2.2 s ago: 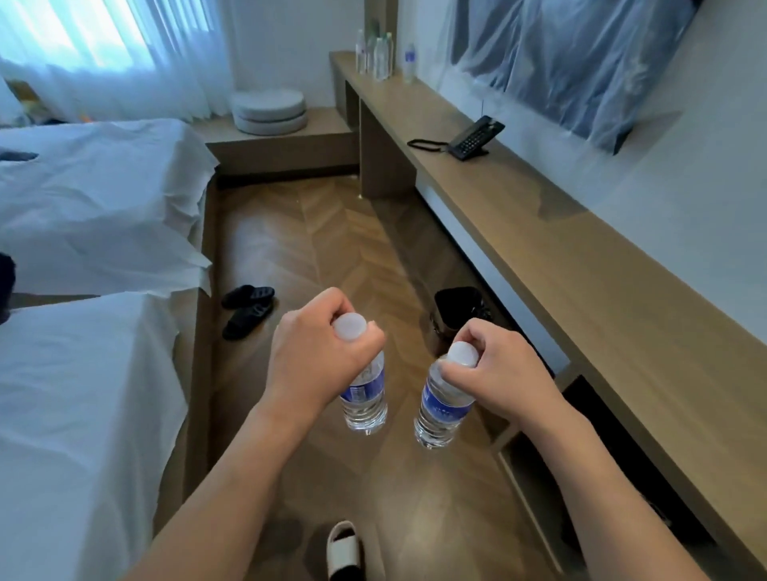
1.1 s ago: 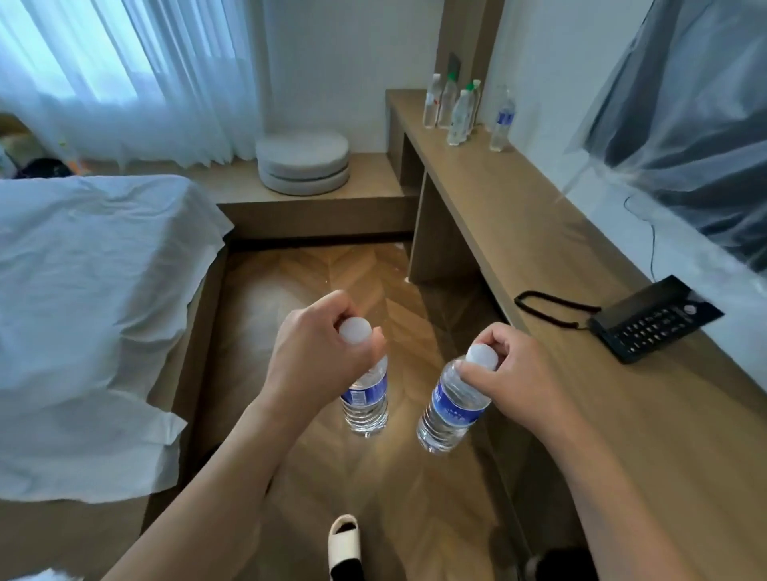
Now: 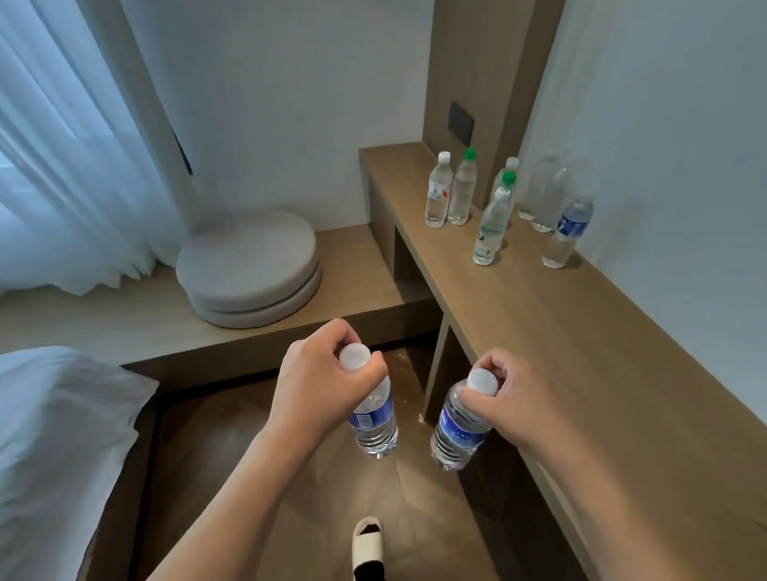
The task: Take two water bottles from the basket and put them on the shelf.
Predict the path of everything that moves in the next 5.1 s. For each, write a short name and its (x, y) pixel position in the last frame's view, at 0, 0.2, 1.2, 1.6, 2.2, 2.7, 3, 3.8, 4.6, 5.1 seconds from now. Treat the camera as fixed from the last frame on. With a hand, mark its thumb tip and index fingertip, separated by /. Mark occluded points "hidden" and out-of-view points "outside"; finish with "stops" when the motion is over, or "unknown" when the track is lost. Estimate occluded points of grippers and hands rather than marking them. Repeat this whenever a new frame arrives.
blue-label water bottle: (372, 412) (378, 289) (468, 191) hidden hidden hidden hidden hidden hidden hidden
blue-label water bottle: (463, 424) (458, 322) (504, 241) (504, 242) (504, 242) hidden hidden hidden hidden hidden
left hand: (382, 356)/(363, 359) (394, 254)/(378, 252) (479, 179)/(472, 176) (506, 164)/(509, 153) (691, 387)/(745, 382) unknown
right hand: (454, 393)/(471, 380) (463, 294)/(477, 289) (510, 214)/(518, 215) (524, 209)/(549, 214) (665, 503)/(753, 566) unknown

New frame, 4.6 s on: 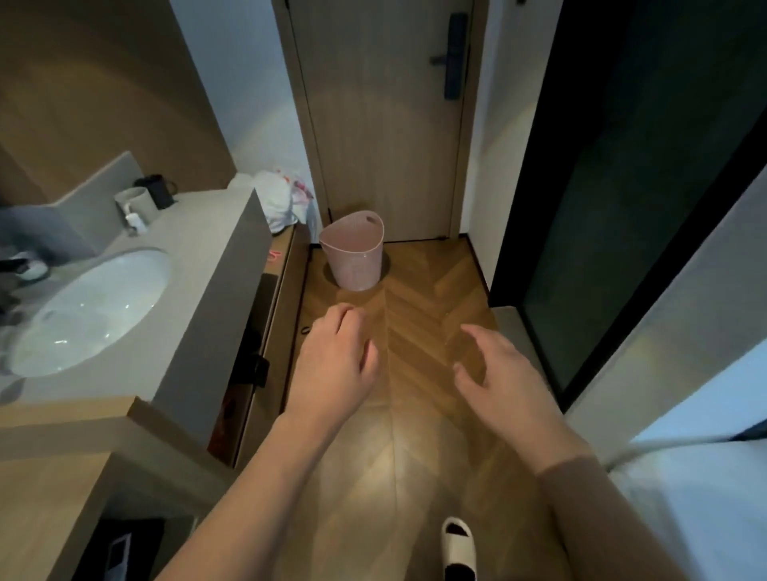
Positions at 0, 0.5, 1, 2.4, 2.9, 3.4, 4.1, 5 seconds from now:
blue-label water bottle: hidden hidden hidden (356, 260) (345, 230) (334, 140) (329, 134) (353, 268)
square red-label water bottle: hidden hidden hidden (363, 257) (355, 223) (342, 137) (319, 139) (311, 275)
left hand: (372, 342)/(366, 316) (382, 196)/(377, 187) (379, 141)/(376, 139) (355, 258)/(350, 262) (345, 229)/(341, 230) (332, 140)/(327, 141) (321, 128)/(320, 134) (336, 273)/(351, 278)
right hand: (452, 363)/(460, 320) (429, 196)/(428, 181) (419, 139)/(420, 131) (367, 256)/(367, 257) (353, 224)/(355, 222) (337, 137)/(337, 133) (313, 139)/(309, 134) (308, 283)/(291, 280)

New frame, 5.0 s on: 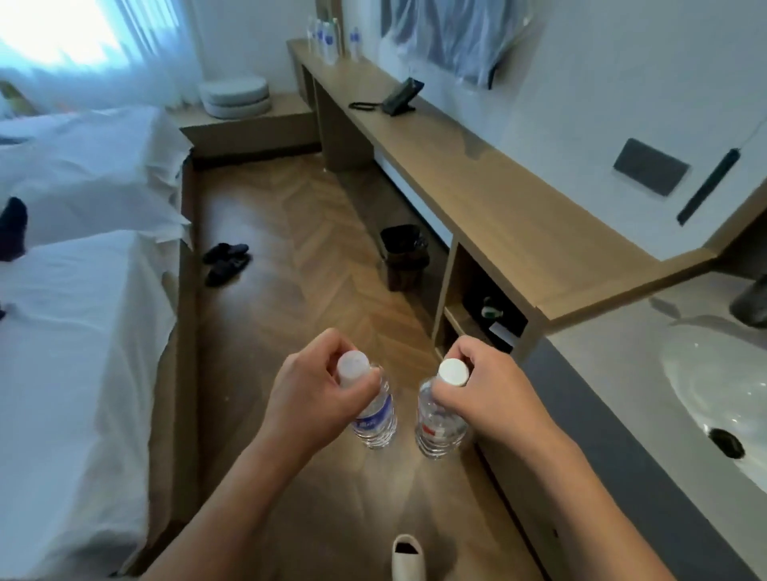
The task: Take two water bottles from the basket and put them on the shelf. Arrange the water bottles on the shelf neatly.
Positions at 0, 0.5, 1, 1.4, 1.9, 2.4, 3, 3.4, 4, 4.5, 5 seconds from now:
blue-label water bottle: (369, 407) (287, 232) (249, 157) (227, 111) (214, 75) (217, 51) (245, 39) (270, 33) (314, 48) stops
square red-label water bottle: (441, 413) (333, 222) (283, 149) (256, 101) (242, 75) (243, 48) (265, 37) (292, 33) (317, 45) stops
left hand: (380, 369)/(355, 367) (276, 175)/(261, 173) (239, 105)/(229, 101) (218, 66)/(208, 64) (208, 38)/(201, 34) (211, 18)/(206, 16) (241, 11)/(237, 9) (268, 7)/(266, 5) (310, 24)/(309, 23) (313, 26)/(312, 24) (314, 4)/(314, 6)
right hand: (430, 387)/(449, 374) (316, 184)/(325, 178) (267, 117)/(274, 114) (240, 75)/(247, 72) (230, 50)/(237, 49) (233, 28)/(239, 27) (259, 19)/(262, 17) (287, 17)/(290, 15) (313, 28)/(314, 27) (315, 29)/(316, 28) (320, 15)/(327, 15)

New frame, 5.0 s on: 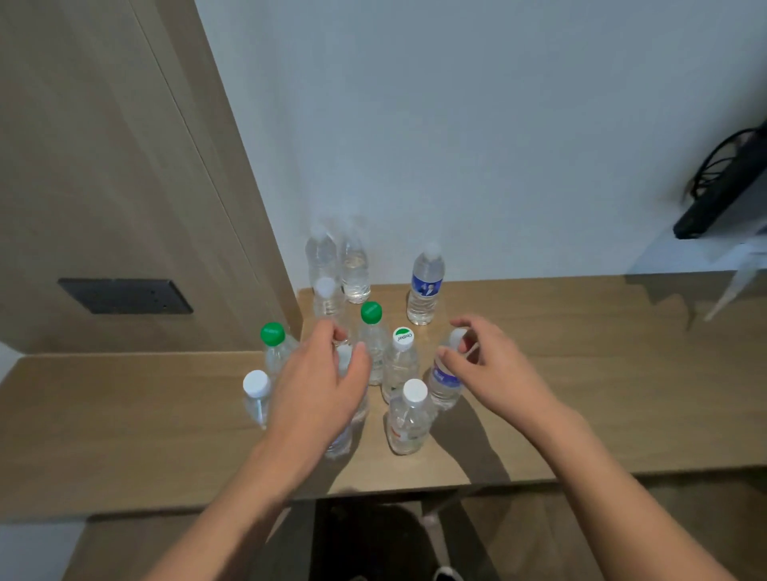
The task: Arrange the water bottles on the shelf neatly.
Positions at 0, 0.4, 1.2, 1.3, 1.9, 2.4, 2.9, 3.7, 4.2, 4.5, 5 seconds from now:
blue-label water bottle: (349, 388) (349, 388) (349, 388) (349, 388) (349, 388) (349, 388) (349, 388) (351, 348) (392, 242) (391, 221) (378, 224)
blue-label water bottle: (448, 374) (448, 374) (448, 374) (448, 374) (448, 374) (448, 374) (448, 374) (460, 349) (481, 213) (457, 182) (420, 199)
clear unlabeled water bottle: (322, 255) (322, 255) (328, 268) (328, 273) (327, 265) (337, 258) stops
left hand: (361, 341)/(347, 340) (384, 295)/(379, 295) (327, 226)/(314, 216) (327, 233)/(317, 224) (324, 232)/(315, 227) (351, 238)/(348, 215) (371, 350)/(366, 334) (357, 296)/(333, 307) (385, 138)/(362, 151) (388, 119)/(360, 130) (355, 164)/(352, 174)
right hand: (439, 346)/(447, 317) (471, 300)/(471, 275) (352, 230)/(345, 204) (346, 234)/(340, 215) (348, 235)/(348, 222) (415, 263)/(405, 251) (456, 342)/(444, 313) (452, 308)/(460, 295) (477, 139)/(495, 138) (455, 102)/(471, 107) (411, 154)/(421, 152)

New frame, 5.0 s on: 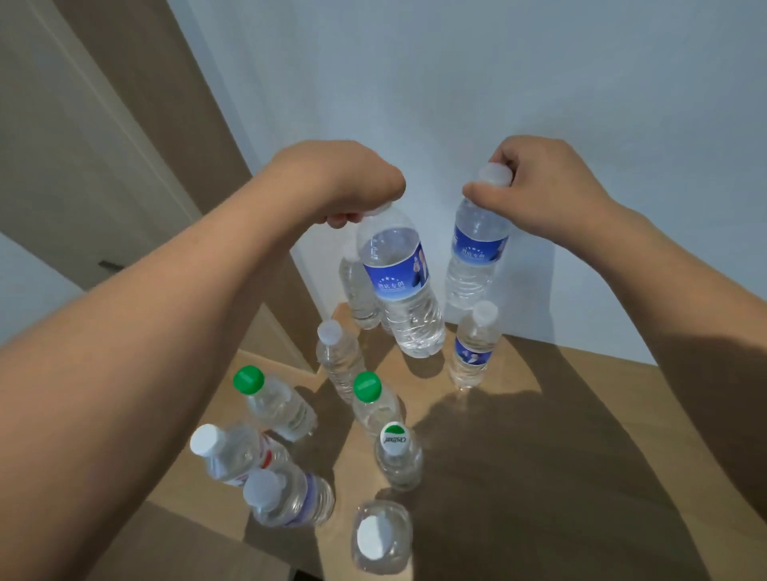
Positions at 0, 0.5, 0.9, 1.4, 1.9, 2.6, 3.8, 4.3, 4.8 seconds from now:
blue-label water bottle: (399, 276) (423, 305) (426, 317) (425, 302) (425, 300) (425, 300) (423, 302) (435, 314) (435, 314)
blue-label water bottle: (477, 246) (471, 292) (464, 303) (469, 302) (464, 303) (458, 308) (455, 305) (471, 320) (471, 320)
left hand: (369, 197)/(357, 212) (415, 256)/(409, 274) (437, 270)/(431, 260) (424, 272)/(414, 263) (429, 266)/(418, 262) (429, 262)/(417, 262) (424, 262)/(413, 260) (328, 296)/(333, 264) (254, 496)/(247, 450)
right hand: (467, 185)/(488, 181) (462, 258)/(480, 252) (458, 278)/(470, 271) (464, 274)/(494, 275) (465, 275)/(486, 275) (447, 265)/(476, 272) (454, 267)/(476, 270) (452, 301)/(461, 266) (351, 408)/(349, 365)

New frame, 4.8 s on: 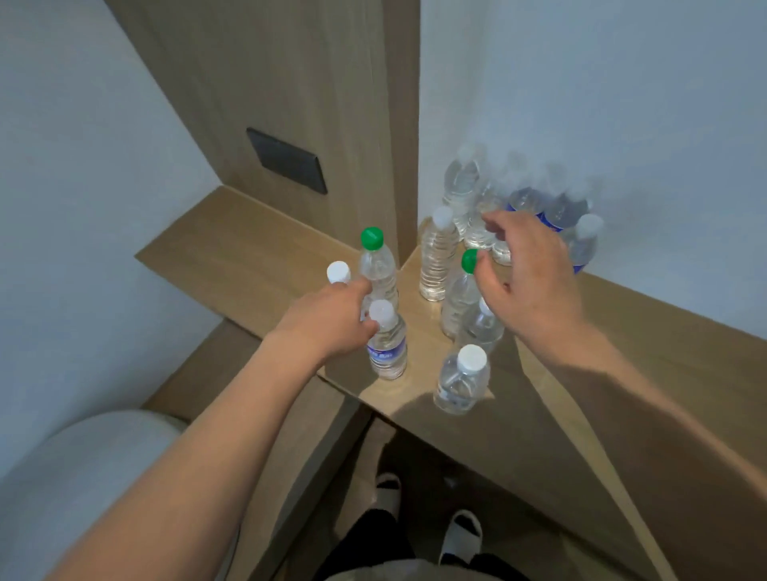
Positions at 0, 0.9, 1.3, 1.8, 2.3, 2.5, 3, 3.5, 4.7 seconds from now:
blue-label water bottle: (385, 341) (508, 125) (604, 137) (633, 242) (610, 243) (608, 242) (610, 240) (615, 239) (575, 222)
blue-label water bottle: (578, 247) (568, 260) (582, 272) (695, 291) (671, 262) (662, 262) (648, 253) (645, 253) (617, 241)
left hand: (374, 318)/(369, 288) (546, 24)/(492, 37) (672, 33)/(621, 31) (662, 194)/(645, 173) (619, 208)/(619, 196) (613, 207)/(618, 194) (617, 210)/(620, 197) (623, 208)/(624, 194) (305, 237)/(302, 213)
right hand: (482, 252)/(485, 220) (582, 228)/(606, 207) (607, 251)/(610, 234) (736, 265)/(701, 262) (712, 243)/(682, 238) (688, 235)/(669, 232) (677, 226)/(654, 222) (678, 229)/(651, 219) (415, 264)/(416, 230)

